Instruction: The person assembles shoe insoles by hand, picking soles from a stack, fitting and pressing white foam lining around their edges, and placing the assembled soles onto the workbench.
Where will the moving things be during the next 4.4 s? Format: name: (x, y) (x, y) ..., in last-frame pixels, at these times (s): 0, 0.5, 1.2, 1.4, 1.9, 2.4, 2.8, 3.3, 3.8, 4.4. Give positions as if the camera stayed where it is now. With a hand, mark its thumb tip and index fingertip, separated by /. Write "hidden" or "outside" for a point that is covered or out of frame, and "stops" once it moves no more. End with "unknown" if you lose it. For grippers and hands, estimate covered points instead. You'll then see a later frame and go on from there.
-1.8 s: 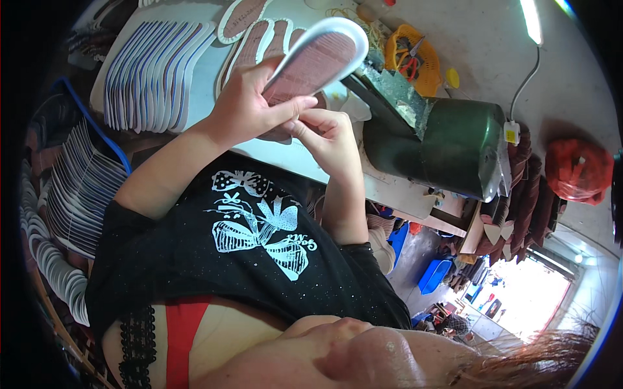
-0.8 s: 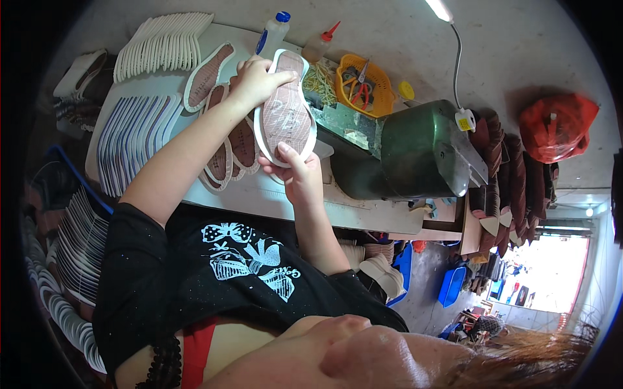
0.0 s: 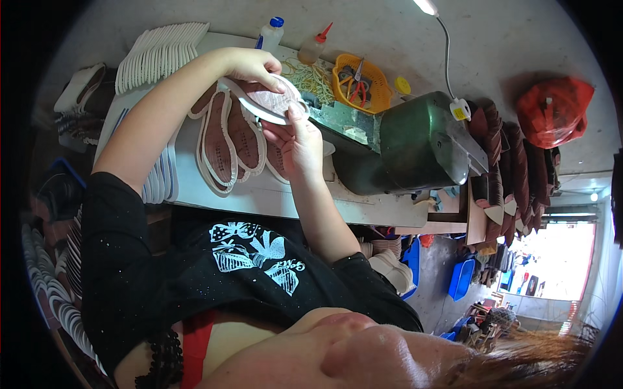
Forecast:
brown insole with white edging: (267, 98) (247, 108) (282, 138) (285, 128) (284, 109) (284, 97) (257, 95) (274, 157) (293, 126) (231, 127)
left hand: (281, 94)/(265, 87) (273, 96)/(252, 97) (283, 119)/(262, 128) (284, 113)/(266, 119) (282, 78)/(261, 84) (285, 87)/(290, 78) (274, 99)/(266, 98) (291, 111)/(266, 128) (291, 87)/(255, 100) (181, 151)/(170, 149)
right hand: (299, 107)/(280, 107) (300, 105)/(280, 105) (287, 135)/(279, 137) (294, 132)/(285, 135) (285, 138)/(273, 140) (292, 111)/(277, 113) (299, 106)/(279, 111) (299, 124)/(287, 128) (302, 139)/(290, 138) (230, 173)/(234, 146)

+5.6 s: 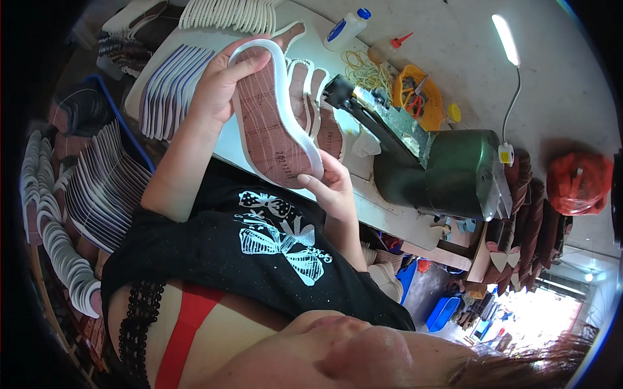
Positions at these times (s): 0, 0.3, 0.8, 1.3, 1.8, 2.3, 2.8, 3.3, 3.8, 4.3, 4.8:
brown insole with white edging: (270, 117) (297, 119) (307, 130) (310, 126) (335, 103) (355, 105) (350, 94) (337, 83) (320, 81) (328, 124) (344, 117)
left hand: (263, 50)/(270, 40) (293, 88)/(301, 81) (320, 120)/(318, 109) (329, 128)/(326, 104) (348, 72)/(344, 66) (366, 78)/(352, 64) (365, 60)/(344, 38) (352, 82)/(338, 70) (344, 77)/(329, 73) (353, 94)/(329, 105) (357, 94)/(333, 95)
right hand: (301, 182)/(301, 151) (320, 174)/(313, 150) (322, 143)/(311, 139) (315, 147)/(308, 150) (345, 137)/(338, 133) (361, 137)/(349, 127) (353, 111)/(346, 104) (372, 100)/(356, 93) (372, 97)/(349, 92) (339, 128)/(331, 126) (359, 124)/(344, 122)

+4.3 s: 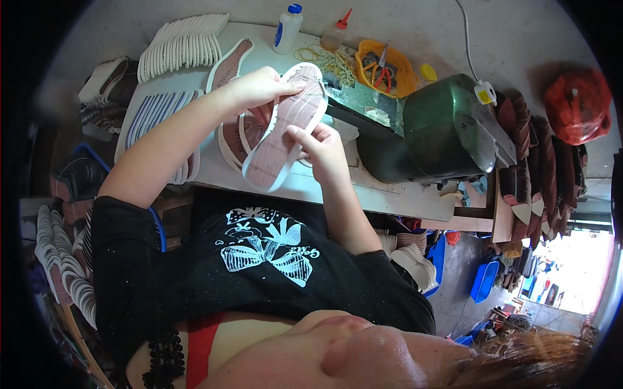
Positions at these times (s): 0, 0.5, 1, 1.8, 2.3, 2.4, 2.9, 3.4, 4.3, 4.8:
brown insole with white edging: (287, 124) (300, 113) (305, 92) (285, 78) (294, 137) (304, 131) (308, 96) (245, 113) (239, 103) (235, 96)
brown insole with white edging: hidden hidden hidden hidden hidden hidden hidden hidden (242, 122) (267, 140)
left hand: (302, 87)/(284, 106) (306, 86)/(284, 96) (310, 59)/(277, 71) (301, 79)/(283, 75) (311, 86)/(292, 102) (315, 82)/(294, 102) (298, 47)/(272, 70) (197, 140)/(191, 136) (241, 117)/(224, 91) (278, 137)/(278, 115)
right hand: (298, 124)/(291, 125) (316, 114)/(302, 117) (304, 118)/(293, 122) (320, 83)/(299, 89) (319, 99)/(301, 106) (312, 125)/(301, 132) (319, 101)/(305, 100) (244, 161)/(242, 127) (259, 183)/(259, 147) (269, 159)/(261, 149)

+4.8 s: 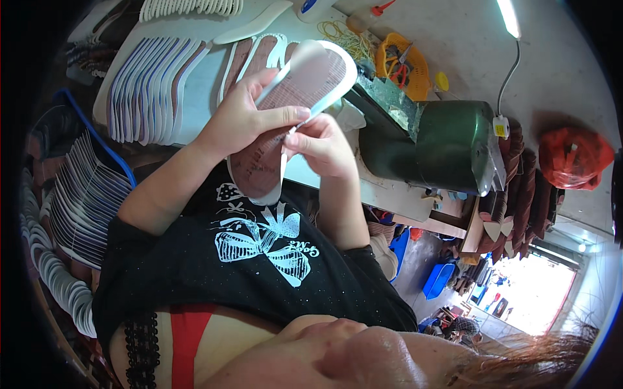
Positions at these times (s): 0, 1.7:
brown insole with white edging: (287, 117) (327, 65)
left hand: (305, 118)/(303, 92) (347, 38)/(340, 17)
right hand: (287, 139)/(276, 125) (341, 79)/(323, 73)

